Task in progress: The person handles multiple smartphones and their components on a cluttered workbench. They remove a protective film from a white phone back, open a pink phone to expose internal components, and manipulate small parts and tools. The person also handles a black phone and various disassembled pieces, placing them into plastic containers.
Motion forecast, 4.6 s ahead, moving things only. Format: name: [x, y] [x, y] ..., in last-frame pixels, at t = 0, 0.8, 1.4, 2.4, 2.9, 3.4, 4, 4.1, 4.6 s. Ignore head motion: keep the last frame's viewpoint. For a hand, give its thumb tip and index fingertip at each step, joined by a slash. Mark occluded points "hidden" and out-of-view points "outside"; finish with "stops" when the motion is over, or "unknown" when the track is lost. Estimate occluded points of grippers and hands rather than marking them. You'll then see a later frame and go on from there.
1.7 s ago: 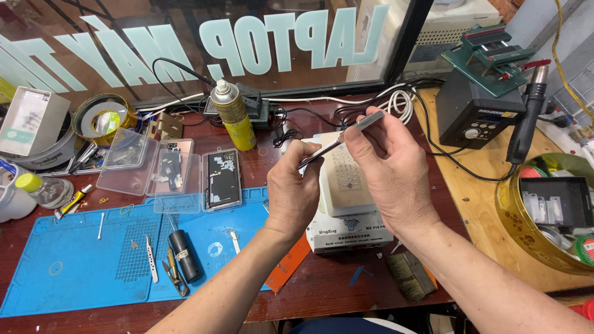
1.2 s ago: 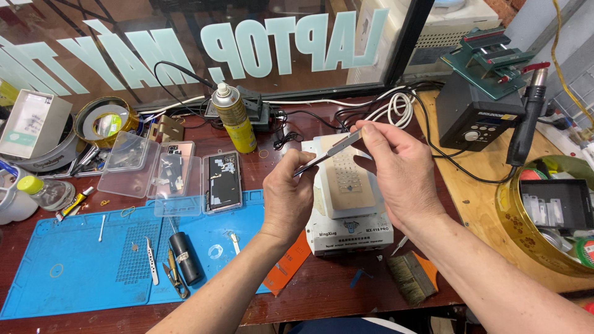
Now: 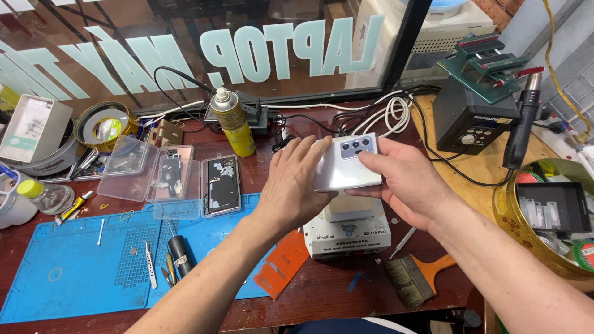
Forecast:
white Samsung smartphone: [342, 164] [264, 169] [336, 169] [264, 177] [193, 171] [200, 177] [241, 180] [261, 182] [325, 186]
metal SIM ejector pin: [134, 250] [134, 250] [134, 250] [134, 250] hidden hidden [240, 151] [260, 152] hidden
left hand: [331, 195]/[327, 140] [249, 185]/[234, 143] [240, 172]/[240, 171] [244, 165]/[250, 167] [135, 230]/[127, 235] [125, 222]/[120, 221] [234, 148]/[237, 146] [254, 149]/[256, 146] [307, 149]/[309, 143]
right hand: [364, 153]/[347, 150] [283, 160]/[281, 152] [355, 144]/[344, 146] [260, 157]/[257, 156] [189, 153]/[189, 152] [196, 158]/[203, 147] [238, 152]/[237, 151] [260, 152]/[258, 154] [322, 148]/[317, 156]

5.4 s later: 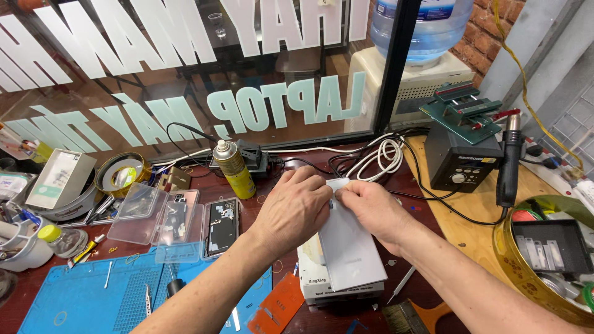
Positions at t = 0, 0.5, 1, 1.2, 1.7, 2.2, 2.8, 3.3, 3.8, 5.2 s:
white Samsung smartphone: [351, 236] [309, 232] [282, 225] [278, 222] [279, 217] [272, 219] [272, 223] [266, 231] [270, 236] [279, 239]
metal SIM ejector pin: hidden hidden [249, 201] [253, 185] [236, 189] [234, 200] [236, 206] [250, 211] [278, 213] hidden
left hand: [325, 204]/[322, 201] [291, 202]/[286, 200] [284, 212]/[287, 204] [275, 218]/[281, 210] [273, 220]/[279, 212] [266, 220]/[273, 210] [265, 225]/[273, 213] [268, 228]/[277, 208] [276, 229]/[286, 201] [295, 223]/[297, 207]
right hand: [338, 194]/[332, 204] [307, 190]/[302, 201] [288, 195]/[286, 201] [303, 184]/[305, 187] [295, 183]/[295, 178] [291, 192]/[293, 178] [292, 195]/[295, 178] [299, 198]/[301, 185] [313, 209]/[315, 202] [318, 202]/[317, 209]

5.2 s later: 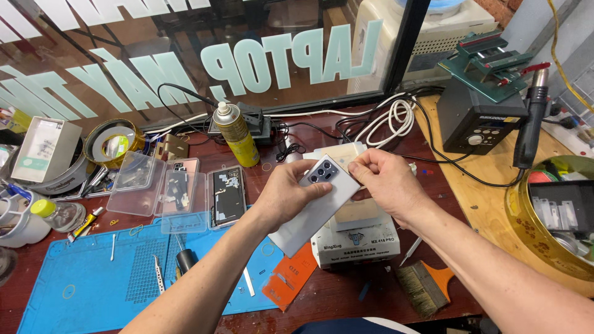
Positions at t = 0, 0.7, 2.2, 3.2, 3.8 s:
metal SIM ejector pin: hidden [359, 171] [350, 184] hidden [345, 177]
left hand: [331, 188]/[329, 171] [335, 193]/[331, 187] [327, 195]/[322, 190] stops
right hand: [352, 165]/[350, 173] [366, 163]/[359, 170] [350, 174]/[348, 181] [353, 172]/[345, 185] [349, 168]/[343, 177]

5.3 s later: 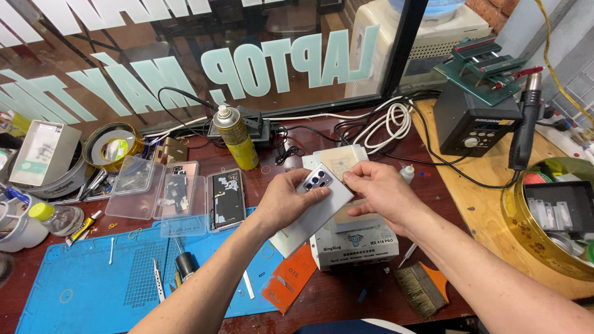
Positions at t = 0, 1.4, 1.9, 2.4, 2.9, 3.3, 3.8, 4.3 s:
white Samsung smartphone: [311, 211] [313, 216] [310, 214] [321, 198] [324, 198] [326, 195] [321, 197] [340, 189]
small SIM card tray: hidden hidden hidden hidden hidden [365, 175] [370, 167] [372, 155]
left hand: [328, 192]/[322, 186] [333, 199]/[327, 188] [332, 200]/[325, 188] [343, 185]/[333, 174] [344, 183]/[334, 172] [347, 180]/[338, 170] [342, 176]/[329, 168] [348, 170]/[333, 152]
right hand: [345, 174]/[342, 186] [356, 178]/[342, 186] [352, 189]/[346, 187] [361, 174]/[364, 177] [364, 179]/[362, 184] [366, 173]/[364, 181] [380, 162]/[377, 170] [385, 158]/[381, 158]

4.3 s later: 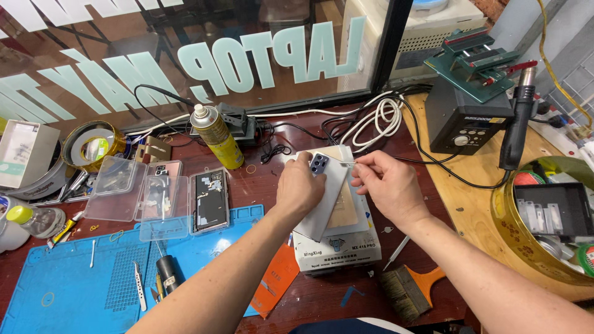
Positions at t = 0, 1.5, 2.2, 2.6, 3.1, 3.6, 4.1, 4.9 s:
white Samsung smartphone: [317, 196] [300, 199] stops
small SIM card tray: [346, 163] [310, 165] [283, 188] [276, 191] [276, 189] [280, 186] [282, 187] [296, 190]
left hand: [324, 177]/[309, 157] [290, 175]/[292, 165] [275, 185]/[273, 179] [269, 189]/[266, 183] [268, 188]/[265, 181] [268, 188]/[271, 176] [273, 190]/[276, 177] [292, 196]/[295, 191]
right hand: [359, 167]/[355, 166] [324, 171]/[323, 163] [316, 182]/[316, 184] [302, 186]/[301, 187] [305, 187]/[305, 186] [301, 190]/[300, 187] [305, 185]/[305, 184] [306, 184]/[308, 184]

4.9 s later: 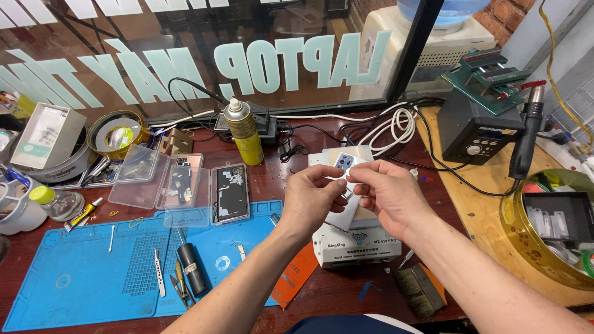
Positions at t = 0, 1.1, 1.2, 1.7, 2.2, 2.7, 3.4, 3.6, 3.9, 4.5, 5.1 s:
metal SIM ejector pin: hidden hidden hidden hidden hidden hidden hidden hidden [246, 184] [220, 211] [211, 219]
small SIM card tray: [345, 176] [344, 172] [344, 173] [344, 175] [343, 180] [341, 188] [319, 188] [292, 195] [227, 202] [131, 236] [124, 226]
left hand: [343, 181]/[343, 178] [334, 179]/[338, 173] [334, 181]/[337, 173] [340, 182]/[340, 174] [336, 173]/[340, 171] [334, 186]/[329, 186] [317, 192]/[315, 194] [290, 200]/[289, 200] [225, 211]/[223, 210] [131, 242]/[132, 240] [124, 230]/[122, 230]
right hand: [357, 171]/[357, 171] [357, 164]/[357, 165] [358, 163]/[356, 164] [355, 166]/[354, 166] [351, 167]/[351, 167] [348, 182]/[345, 185] [324, 178]/[325, 181] [297, 183]/[297, 186] [252, 181]/[254, 183] [222, 208]/[223, 211] [211, 219]/[214, 221]

